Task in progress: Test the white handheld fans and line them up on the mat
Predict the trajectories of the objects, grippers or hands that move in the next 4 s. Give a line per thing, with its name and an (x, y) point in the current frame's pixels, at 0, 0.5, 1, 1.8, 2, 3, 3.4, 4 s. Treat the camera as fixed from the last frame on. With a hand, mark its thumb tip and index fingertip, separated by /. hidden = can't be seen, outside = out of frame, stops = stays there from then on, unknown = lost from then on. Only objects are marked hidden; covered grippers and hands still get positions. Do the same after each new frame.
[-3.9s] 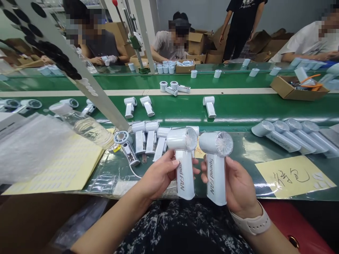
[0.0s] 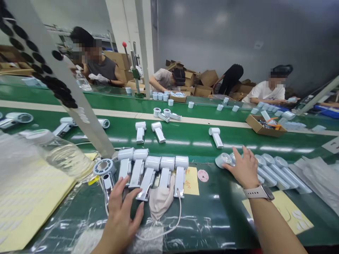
white handheld fan: (216, 137) hidden hidden (126, 208) (118, 209) (114, 213) (118, 224) (150, 225)
white handheld fan: (158, 132) (158, 132) (158, 132) (156, 170) (155, 169) (153, 175) (157, 176) (182, 179)
white charging cable: (167, 231) (167, 231) (167, 231) (167, 231) outside outside outside hidden
left hand: (140, 200)/(142, 189) (133, 204)/(141, 195) (140, 200)/(146, 191) (112, 191)/(145, 187) (98, 198)/(137, 191) (93, 205)/(135, 201) (94, 226)/(140, 208) (153, 229)/(153, 192)

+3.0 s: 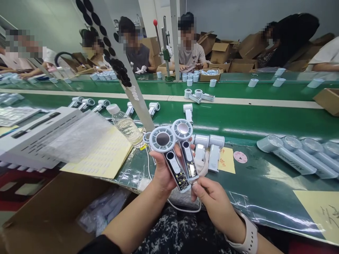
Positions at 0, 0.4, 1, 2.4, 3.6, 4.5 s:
white handheld fan: (171, 157) (176, 163) (201, 171) (207, 163) (204, 162) (211, 164)
white handheld fan: (186, 147) (190, 148) (214, 155) (225, 172) (227, 175) (226, 177)
white charging cable: (188, 210) (189, 212) hidden (210, 193) stops
left hand: (154, 151)/(179, 158) (157, 163)/(184, 164) (196, 180)/(192, 156) (209, 173)/(205, 163) (210, 170)/(200, 159) (208, 171)/(205, 155)
right hand: (192, 181)/(194, 200) (195, 180)/(196, 199) (213, 180)/(206, 161) (227, 177)/(220, 170) (233, 173)/(224, 176) (239, 169)/(224, 171)

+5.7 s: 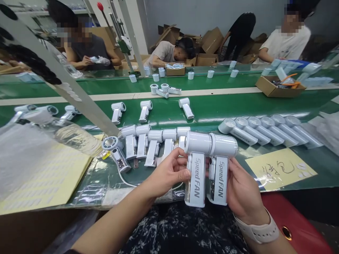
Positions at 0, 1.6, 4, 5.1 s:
white handheld fan: (197, 167) (142, 151) (210, 134) (210, 134)
white handheld fan: (220, 167) (259, 155) (223, 132) (223, 132)
white handheld fan: (186, 108) (186, 108) hidden (136, 146)
white handheld fan: (145, 110) (145, 110) hidden (149, 132)
left hand: (195, 173)/(191, 161) (155, 159)/(159, 135) (146, 174)/(153, 165) (134, 142)/(151, 141)
right hand: (222, 155)/(217, 149) (234, 166)/(232, 146) unknown

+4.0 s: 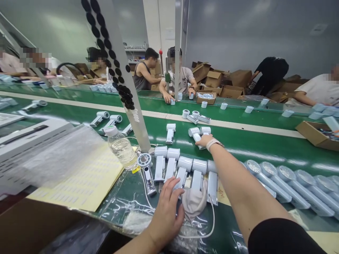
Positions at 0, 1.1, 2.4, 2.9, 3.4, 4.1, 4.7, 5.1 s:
white handheld fan: hidden (181, 174) (178, 186) (181, 188) (189, 189) (201, 191) (204, 191) (198, 189)
white handheld fan: hidden (197, 164) (200, 181) (202, 184) (248, 210) (244, 213) (242, 215) (242, 218)
white charging cable: (201, 236) (201, 236) (197, 252) outside (209, 243) stops
left hand: (175, 203)/(184, 195) (183, 171)/(191, 170) (163, 178)/(188, 187) (168, 183)/(191, 183) unknown

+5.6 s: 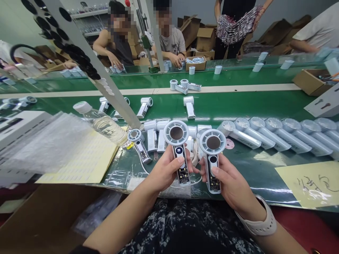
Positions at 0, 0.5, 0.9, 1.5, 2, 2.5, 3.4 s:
white handheld fan: (179, 149) (179, 150) (180, 150) (191, 160) (190, 167) (200, 166) (200, 164)
white handheld fan: (212, 159) (212, 158) (213, 158) (222, 165) (224, 169) (233, 164) (226, 166)
left hand: (186, 157)/(186, 155) (186, 157)/(187, 153) (190, 166)/(189, 153) (186, 154)/(187, 152) (201, 178)/(203, 164) (199, 172)/(205, 154) (200, 171)/(202, 152)
right hand: (209, 164)/(203, 156) (208, 162)/(202, 157) (209, 164)/(204, 155) (231, 154)/(212, 158) (231, 155)/(216, 163) (244, 154)/(229, 151) (228, 155)/(219, 146)

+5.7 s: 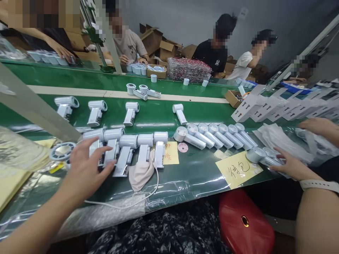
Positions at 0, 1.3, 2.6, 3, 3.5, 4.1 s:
white handheld fan: (180, 113) (139, 109) (42, 182) (46, 181) (44, 195) (53, 202)
white handheld fan: (131, 113) (123, 112) hidden hidden hidden hidden
white charging cable: (135, 204) (135, 204) (124, 231) (123, 231) (125, 233) (130, 232)
left hand: (114, 161)/(113, 150) (128, 173)/(128, 158) (34, 169)/(102, 164) (42, 174)/(110, 165) (21, 196)/(107, 176) (36, 203)/(116, 179)
right hand: (268, 162)/(275, 152) (133, 123)/(138, 119) (120, 204)/(128, 217) (123, 199)/(129, 213) (133, 190)/(140, 210) (141, 188)/(142, 210)

